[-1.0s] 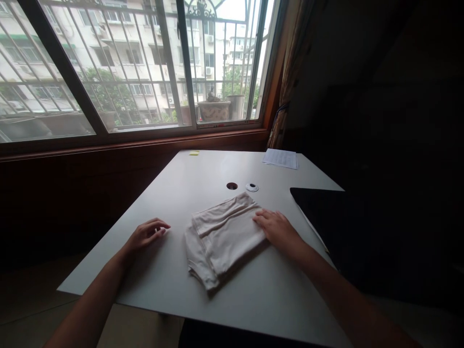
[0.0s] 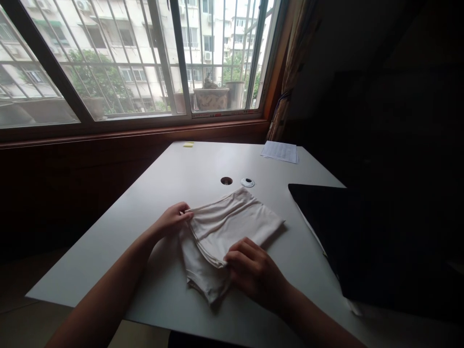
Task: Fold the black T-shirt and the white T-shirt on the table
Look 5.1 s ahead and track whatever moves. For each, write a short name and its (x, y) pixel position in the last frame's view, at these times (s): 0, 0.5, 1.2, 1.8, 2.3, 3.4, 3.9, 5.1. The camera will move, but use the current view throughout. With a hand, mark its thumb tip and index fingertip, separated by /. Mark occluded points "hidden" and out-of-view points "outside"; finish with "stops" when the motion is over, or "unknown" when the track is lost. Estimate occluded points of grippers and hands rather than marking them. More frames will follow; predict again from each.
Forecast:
white T-shirt: (226, 235) (222, 237) (216, 244) (214, 252) (215, 251) (213, 249) stops
left hand: (194, 214)/(190, 217) (190, 207)/(186, 207) (166, 234)/(174, 222) (217, 206)/(215, 207) (225, 196)/(221, 199) (226, 185)/(230, 180) (216, 205)/(211, 205) (218, 197)/(215, 200)
right hand: (232, 267)/(225, 266) (244, 253)/(238, 245) (226, 292)/(214, 297) (230, 255)/(227, 254) (230, 258)/(225, 254) (232, 283)/(220, 258) (250, 238)/(246, 224) (256, 233)/(255, 219)

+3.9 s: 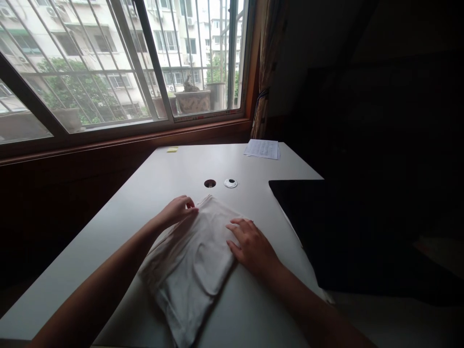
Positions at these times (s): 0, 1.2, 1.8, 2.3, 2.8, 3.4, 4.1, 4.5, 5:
white T-shirt: (197, 259) (197, 258) (197, 258) (194, 255) (182, 247) (183, 253) (182, 245) (201, 242) (209, 249)
left hand: (198, 210)/(193, 210) (200, 201)/(197, 205) (224, 217)/(225, 202) (208, 207)/(202, 196) (192, 201)/(183, 193) (188, 225)/(186, 210) (170, 226)/(162, 223) (202, 263)/(213, 238) (205, 235)/(208, 214)
right hand: (231, 240)/(226, 227) (237, 234)/(236, 220) (237, 235)/(233, 229) (225, 245)/(219, 231) (213, 310)/(200, 297) unknown

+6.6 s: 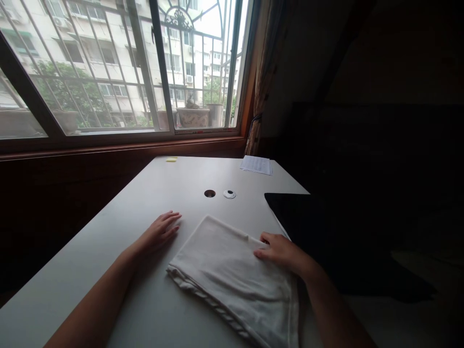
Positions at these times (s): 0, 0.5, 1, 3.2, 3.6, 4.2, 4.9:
white T-shirt: (236, 274) (237, 278) (241, 298) (344, 243) (370, 209) (337, 225) (342, 225)
left hand: (178, 228)/(182, 217) (187, 237)/(192, 226) (193, 266)/(202, 228) (255, 204)/(241, 176) (291, 171)/(276, 159) (319, 254)/(334, 249) (319, 240)/(320, 242)
right hand: (256, 251)/(262, 249) (269, 259)/(270, 257) (282, 287)/(284, 287) (345, 223)/(341, 216) unknown

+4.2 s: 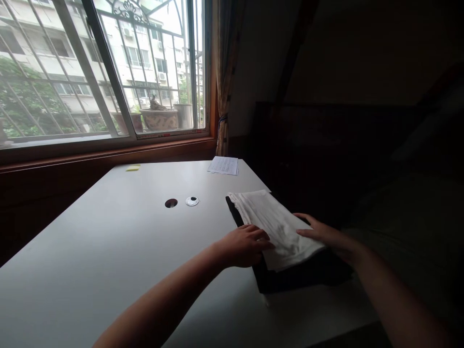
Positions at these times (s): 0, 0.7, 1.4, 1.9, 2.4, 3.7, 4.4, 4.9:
white T-shirt: (274, 227) (275, 227) (278, 239) (269, 238) stops
left hand: (262, 256)/(275, 248) (261, 243)/(263, 244) (263, 218)/(264, 210) (246, 217)/(241, 204) (229, 213)/(229, 201) (194, 227)/(196, 216) stops
right hand: (296, 228)/(294, 215) (303, 231)/(303, 223) (282, 214)/(275, 207) (263, 204)/(263, 198) (254, 216)/(252, 204) (217, 229)/(217, 216) (253, 194)/(255, 190) (216, 217)/(217, 208)

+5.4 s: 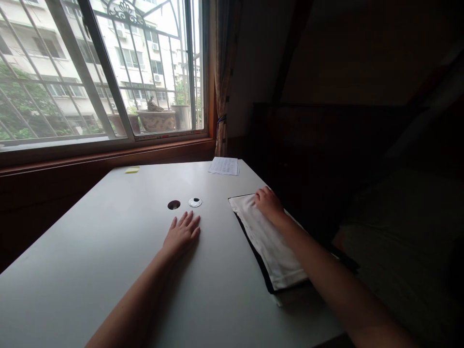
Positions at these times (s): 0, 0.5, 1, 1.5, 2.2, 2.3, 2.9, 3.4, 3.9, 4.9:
left hand: (198, 228)/(199, 217) (198, 228)/(199, 217) (198, 229)/(200, 217) (193, 238)/(195, 223) (173, 285)/(179, 245) (173, 284)/(179, 245) (176, 281)/(180, 244) unknown

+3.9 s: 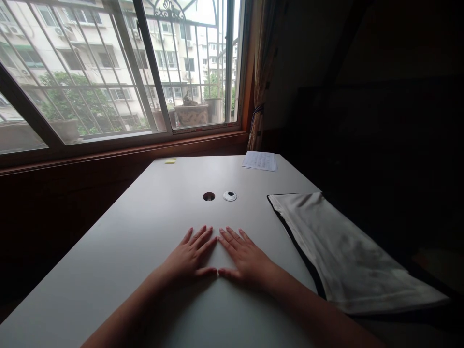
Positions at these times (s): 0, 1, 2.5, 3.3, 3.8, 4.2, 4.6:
right hand: (219, 273)/(217, 237) (219, 272)/(217, 237) (219, 272)/(217, 237) (236, 243)/(240, 241) (248, 244)/(256, 240) (252, 253)/(265, 247) (251, 255)/(264, 248)

